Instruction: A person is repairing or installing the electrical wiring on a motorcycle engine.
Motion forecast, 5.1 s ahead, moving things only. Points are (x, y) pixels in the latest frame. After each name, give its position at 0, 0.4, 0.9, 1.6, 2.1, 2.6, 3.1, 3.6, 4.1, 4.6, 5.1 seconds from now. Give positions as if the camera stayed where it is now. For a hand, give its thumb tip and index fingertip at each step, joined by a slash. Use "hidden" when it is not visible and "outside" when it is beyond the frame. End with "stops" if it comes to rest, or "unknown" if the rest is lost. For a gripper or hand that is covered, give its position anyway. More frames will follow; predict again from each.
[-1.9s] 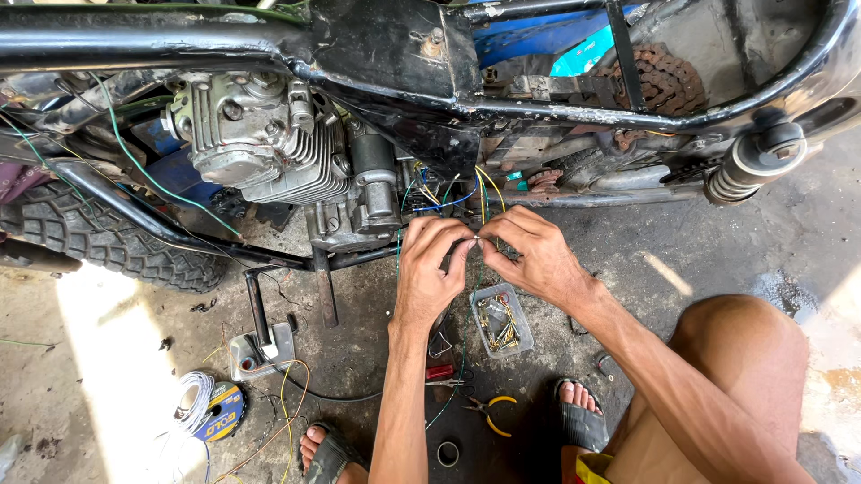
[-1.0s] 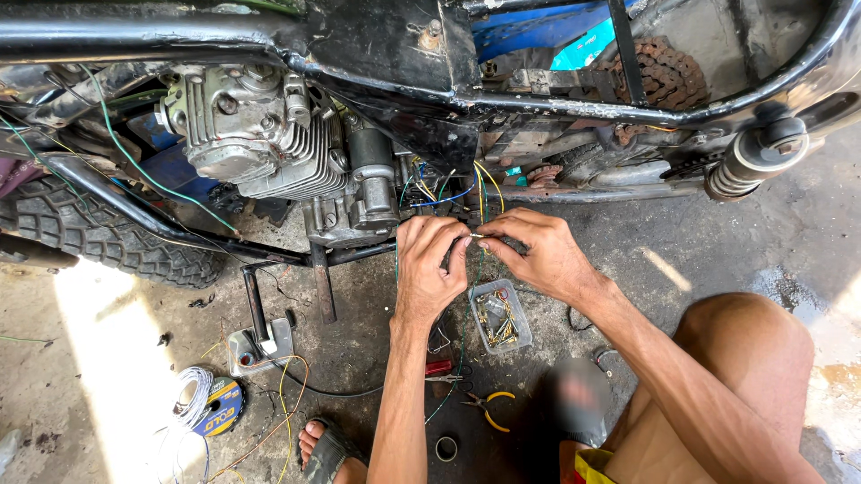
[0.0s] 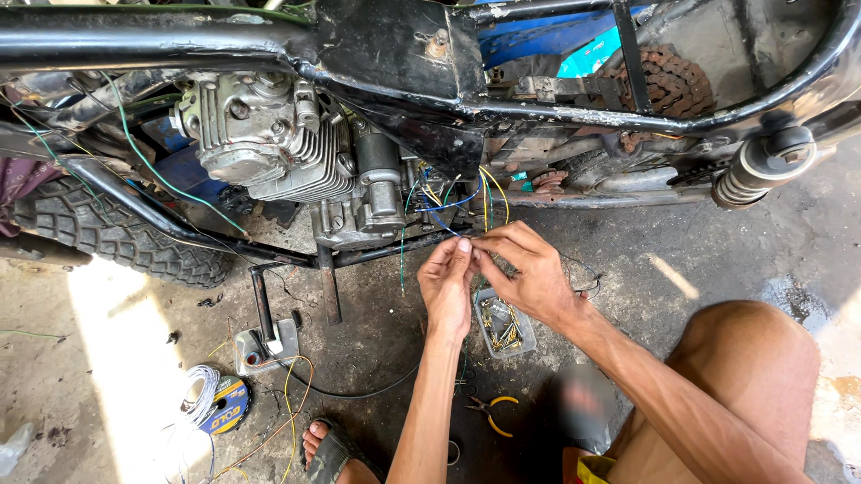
blue wires with metal terminal: (452, 230) (435, 232) (424, 230) (426, 229) (431, 226) (430, 225) (432, 225) (435, 225) (433, 229) (423, 228) (426, 227)
left hand: (466, 242)/(470, 237) (449, 255)/(457, 258) (417, 252)/(429, 254) (425, 249)/(426, 235) (425, 243)/(427, 228) (421, 239)/(424, 229) (421, 239)/(422, 231) (427, 239)/(426, 233) (413, 238)/(414, 238) (413, 237)/(415, 237) (419, 236)/(421, 236)
right hand: (478, 248)/(471, 249) (448, 238)/(440, 241) (424, 237)/(423, 235) (427, 224)/(428, 223) (436, 221)/(435, 222) (437, 218)/(435, 222) (439, 217)/(439, 221) (440, 218)/(439, 224) (446, 235)/(447, 231) (425, 233)/(419, 233) (427, 234)/(423, 235)

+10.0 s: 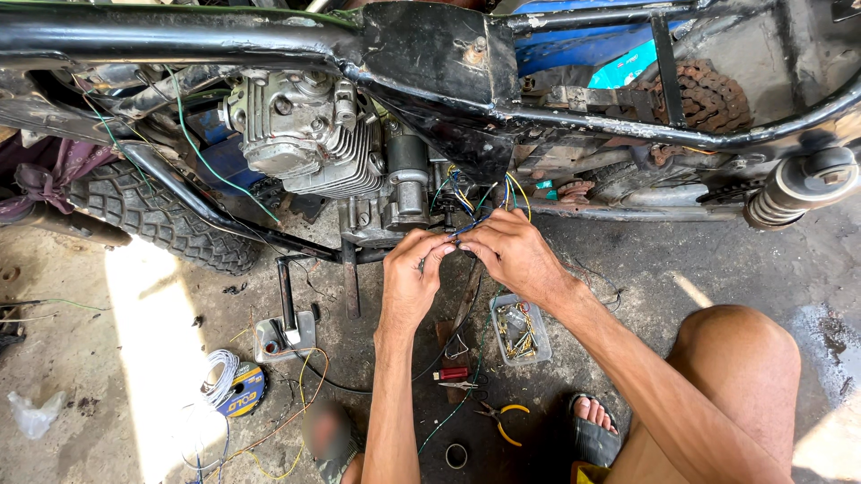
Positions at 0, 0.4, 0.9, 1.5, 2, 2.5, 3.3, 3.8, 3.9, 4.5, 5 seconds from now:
yellow-handled pliers: (502, 418) (502, 418) (502, 418) (502, 418) (502, 418) (502, 418) (502, 418) (502, 418) (502, 418) (504, 412) (524, 373)
right hand: (464, 242)/(462, 244) (459, 246)/(459, 247) (461, 244)/(463, 245) (465, 244)/(468, 247) (469, 244)/(466, 243) (472, 243)/(472, 246) (472, 243)/(476, 245) (475, 249)/(465, 236) (474, 287)/(475, 285) (506, 437)/(504, 425) (505, 386)/(511, 380)

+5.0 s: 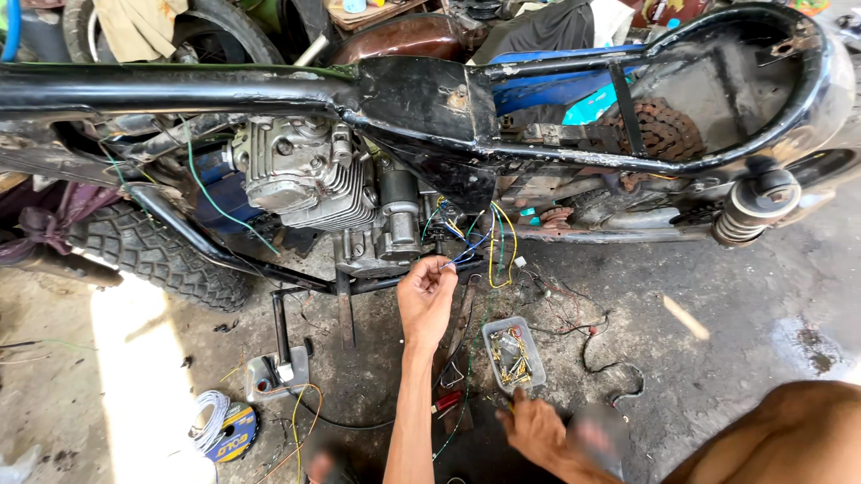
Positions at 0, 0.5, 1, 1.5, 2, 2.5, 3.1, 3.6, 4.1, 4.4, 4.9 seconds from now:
yellow-handled pliers: (519, 395) (548, 318) (501, 292) (487, 272) stops
right hand: (501, 410)/(507, 404) (534, 312)/(546, 330) (495, 292)/(500, 265) (481, 279)/(483, 268) (477, 277)/(477, 266) (480, 276)/(480, 268) (486, 280)/(485, 276) (482, 279)/(487, 275) (488, 276)/(489, 282) stops

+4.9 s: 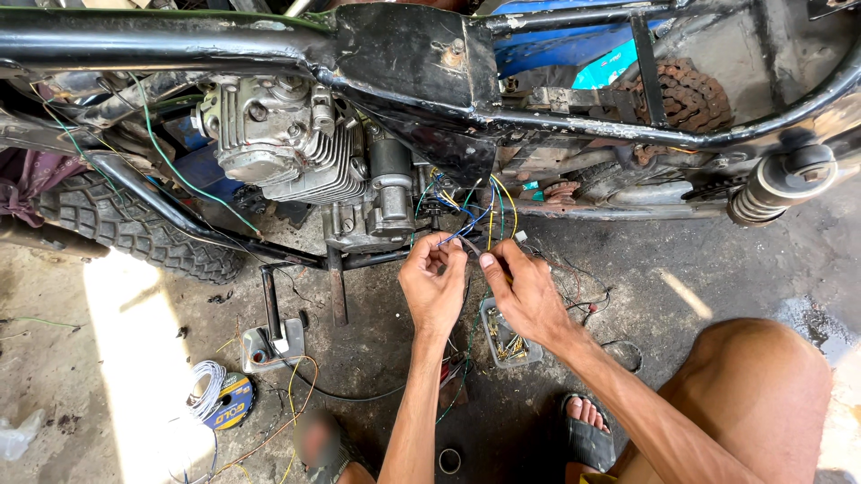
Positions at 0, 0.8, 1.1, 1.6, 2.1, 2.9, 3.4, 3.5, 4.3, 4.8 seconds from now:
right hand: (489, 255)/(488, 268) (480, 260)/(484, 260) (480, 264)/(485, 263) (484, 257)/(478, 255) (475, 253)/(473, 256) (480, 251)/(477, 259) (469, 248)/(469, 255) (469, 250)/(469, 256) (471, 251)/(473, 253) (474, 252)/(481, 257)

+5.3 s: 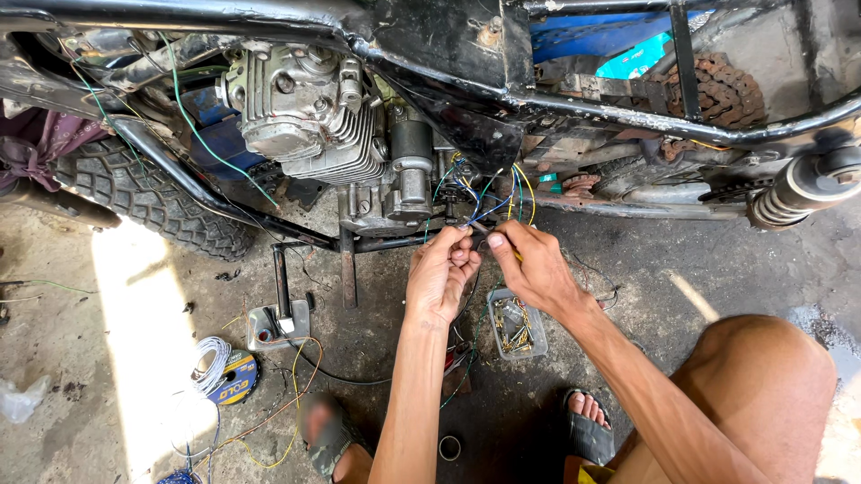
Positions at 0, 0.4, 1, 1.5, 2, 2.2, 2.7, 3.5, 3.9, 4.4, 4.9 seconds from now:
yellow-handled pliers: (499, 241) (501, 242) (498, 243) (498, 244) (497, 244) (497, 243) (494, 244) (526, 239) (517, 224) (520, 233) (535, 223)
blue wires with metal terminal: (476, 216) (475, 216) (475, 217) (475, 216) (475, 216) (475, 215) (474, 216) (480, 216) (493, 217) (494, 209) (483, 208)
left hand: (469, 229)/(472, 233) (469, 227)/(468, 232) (467, 230)/(466, 232) (468, 229)/(467, 230) (465, 226)/(464, 224) (463, 227)/(464, 226) (461, 227)/(461, 226) (472, 230)/(469, 226) (502, 239)/(500, 234) (492, 239)/(504, 227) (506, 227)/(503, 222)
right hand: (495, 236)/(495, 247) (500, 240)/(503, 253) (498, 242)/(500, 253) (498, 240)/(502, 255) (500, 239)/(499, 258) (498, 241)/(498, 257) (496, 239)/(495, 255) (514, 254)/(514, 254) (500, 235)/(493, 231) (515, 238)/(505, 226) (519, 228)/(515, 212)

